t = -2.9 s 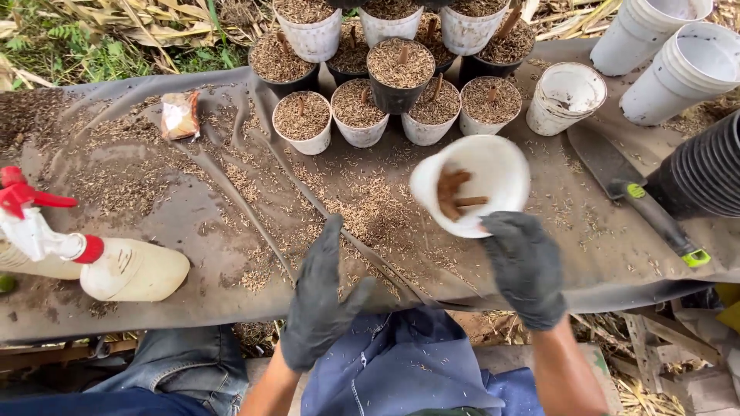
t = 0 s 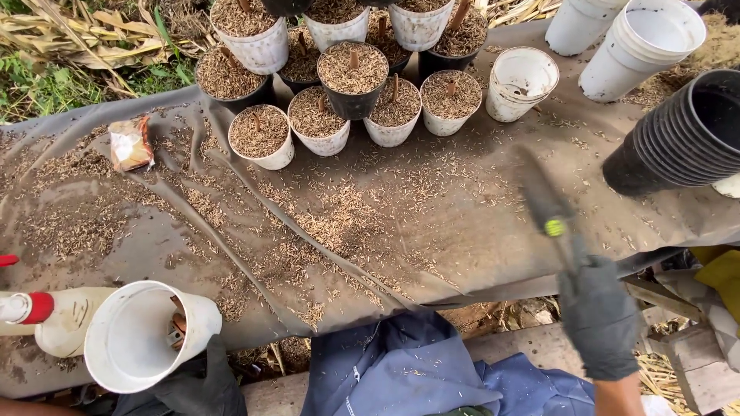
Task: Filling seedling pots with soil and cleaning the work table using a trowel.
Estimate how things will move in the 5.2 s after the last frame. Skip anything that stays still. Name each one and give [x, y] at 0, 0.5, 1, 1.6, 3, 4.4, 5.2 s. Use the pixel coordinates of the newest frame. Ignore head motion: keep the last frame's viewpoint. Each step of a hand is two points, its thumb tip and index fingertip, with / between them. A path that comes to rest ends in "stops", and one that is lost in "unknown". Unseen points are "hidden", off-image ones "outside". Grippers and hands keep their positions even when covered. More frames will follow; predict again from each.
dark garden trowel with green accents: [554, 228] [550, 229] [542, 224] [489, 233] [562, 227] [557, 167] [548, 186]
right hand: [560, 272]/[579, 274] [555, 274]/[566, 262] [548, 268]/[554, 277] [504, 278]/[509, 285] [562, 274]/[579, 272] [583, 204]/[566, 173] [562, 229]/[579, 215]

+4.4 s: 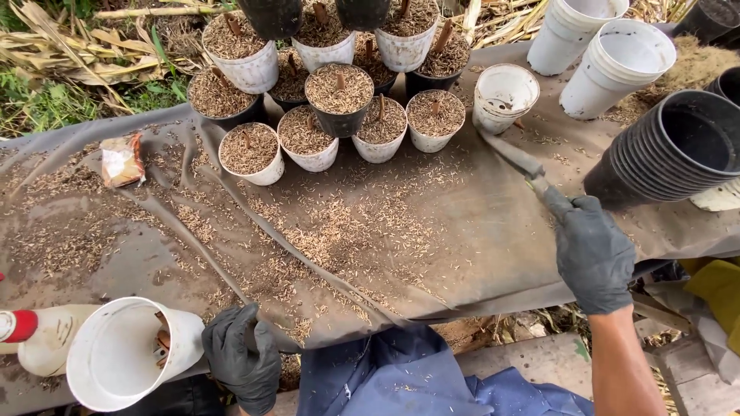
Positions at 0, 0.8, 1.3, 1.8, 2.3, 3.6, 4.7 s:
dark garden trowel with green accents: [533, 180] [526, 199] [489, 219] [505, 194] [470, 197] [447, 232] [404, 264]
right hand: [563, 216]/[546, 185] [544, 240]/[561, 226] [522, 257]/[512, 226] [543, 228]/[548, 219] [508, 228]/[510, 227] [471, 271]/[478, 265] [428, 320]/[429, 287]

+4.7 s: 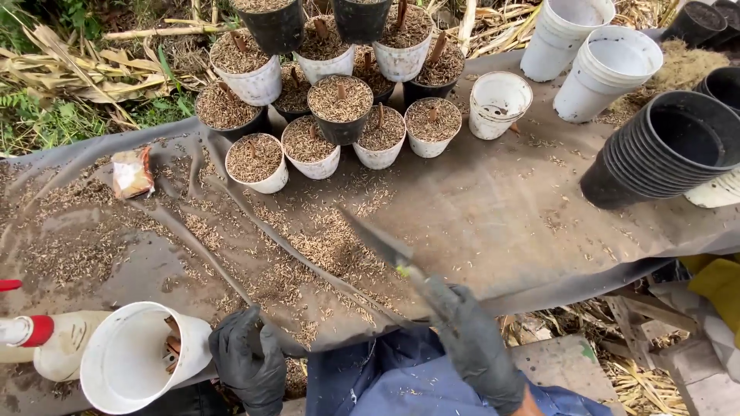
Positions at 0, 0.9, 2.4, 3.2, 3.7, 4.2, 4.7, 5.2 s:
dark garden trowel with green accents: [406, 268] [443, 231] [408, 205] [397, 199] [403, 227] [406, 233] [413, 227] [421, 202]
right hand: [431, 322]/[430, 290] [464, 275]/[475, 260] [447, 235]/[417, 211] [447, 225]/[409, 205] [448, 256]/[417, 235] [445, 267]/[416, 241] [458, 255]/[426, 233] [462, 234]/[449, 211]

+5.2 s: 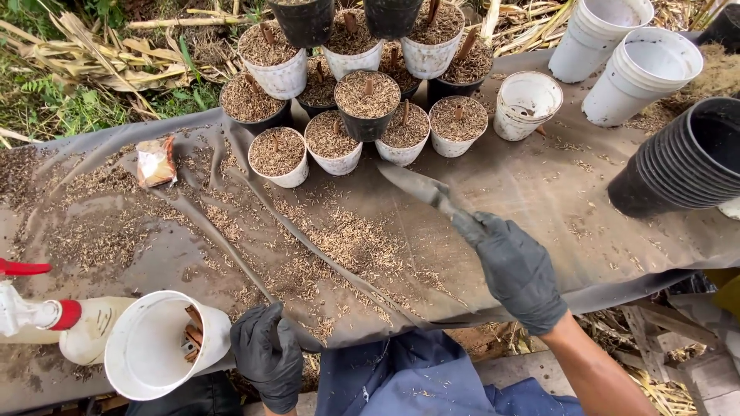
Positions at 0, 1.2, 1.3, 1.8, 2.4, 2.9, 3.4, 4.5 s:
dark garden trowel with green accents: [444, 203] [441, 214] [450, 229] [477, 208] [482, 195] [476, 209] [451, 230] [416, 231]
right hand: [485, 238]/[472, 214] [469, 246]/[464, 237] [488, 266]/[487, 249] [532, 243]/[493, 215] [537, 226]/[517, 200] [523, 245]/[500, 217] [507, 261]/[476, 239] [447, 276]/[455, 250]

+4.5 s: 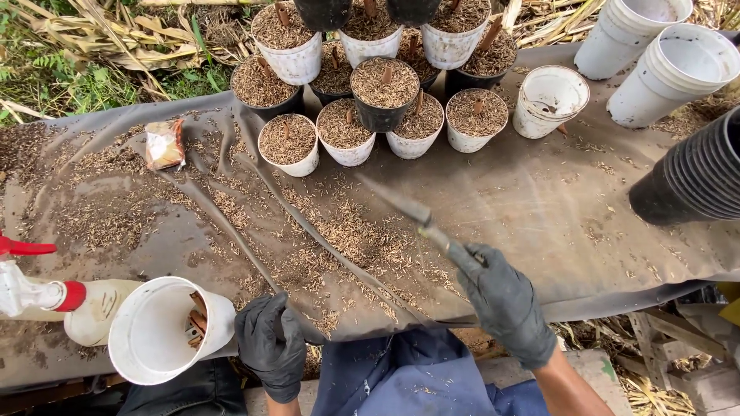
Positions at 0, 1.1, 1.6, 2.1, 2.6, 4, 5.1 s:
dark garden trowel with green accents: [427, 226] [381, 204] [383, 208] [378, 225] [402, 233] [384, 265] [378, 255]
right hand: [457, 274]/[466, 248] [416, 237]/[414, 212] [415, 240]/[408, 216] [413, 263]/[413, 238] [429, 280]/[424, 253] [417, 316]/[408, 287] [418, 308]/[408, 280]

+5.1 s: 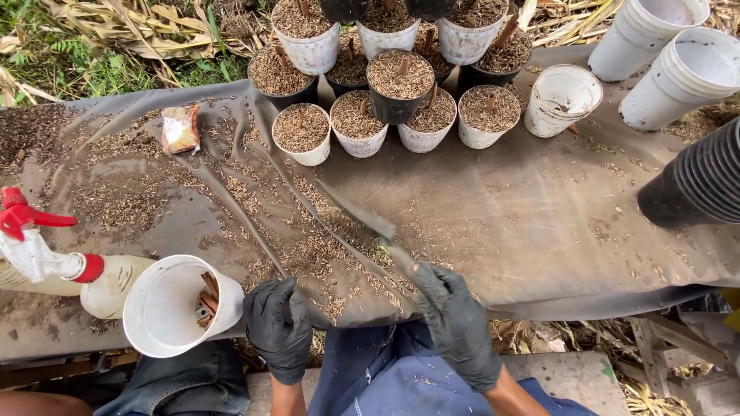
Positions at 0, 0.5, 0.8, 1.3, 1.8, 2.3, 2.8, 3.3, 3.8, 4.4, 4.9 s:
dark garden trowel with green accents: [386, 244] [510, 286] [457, 272] [419, 224] [418, 241] [426, 236] [407, 244] [400, 243] [411, 228] [388, 239] [377, 244]
right hand: [423, 297]/[414, 269] [590, 317]/[562, 291] [520, 290]/[511, 265] [477, 248]/[470, 217] [467, 277]/[461, 247] [461, 275]/[458, 251] [448, 283]/[443, 252] [443, 282]/[429, 248] [446, 266]/[440, 238] [428, 278]/[419, 247] [421, 281]/[396, 249]

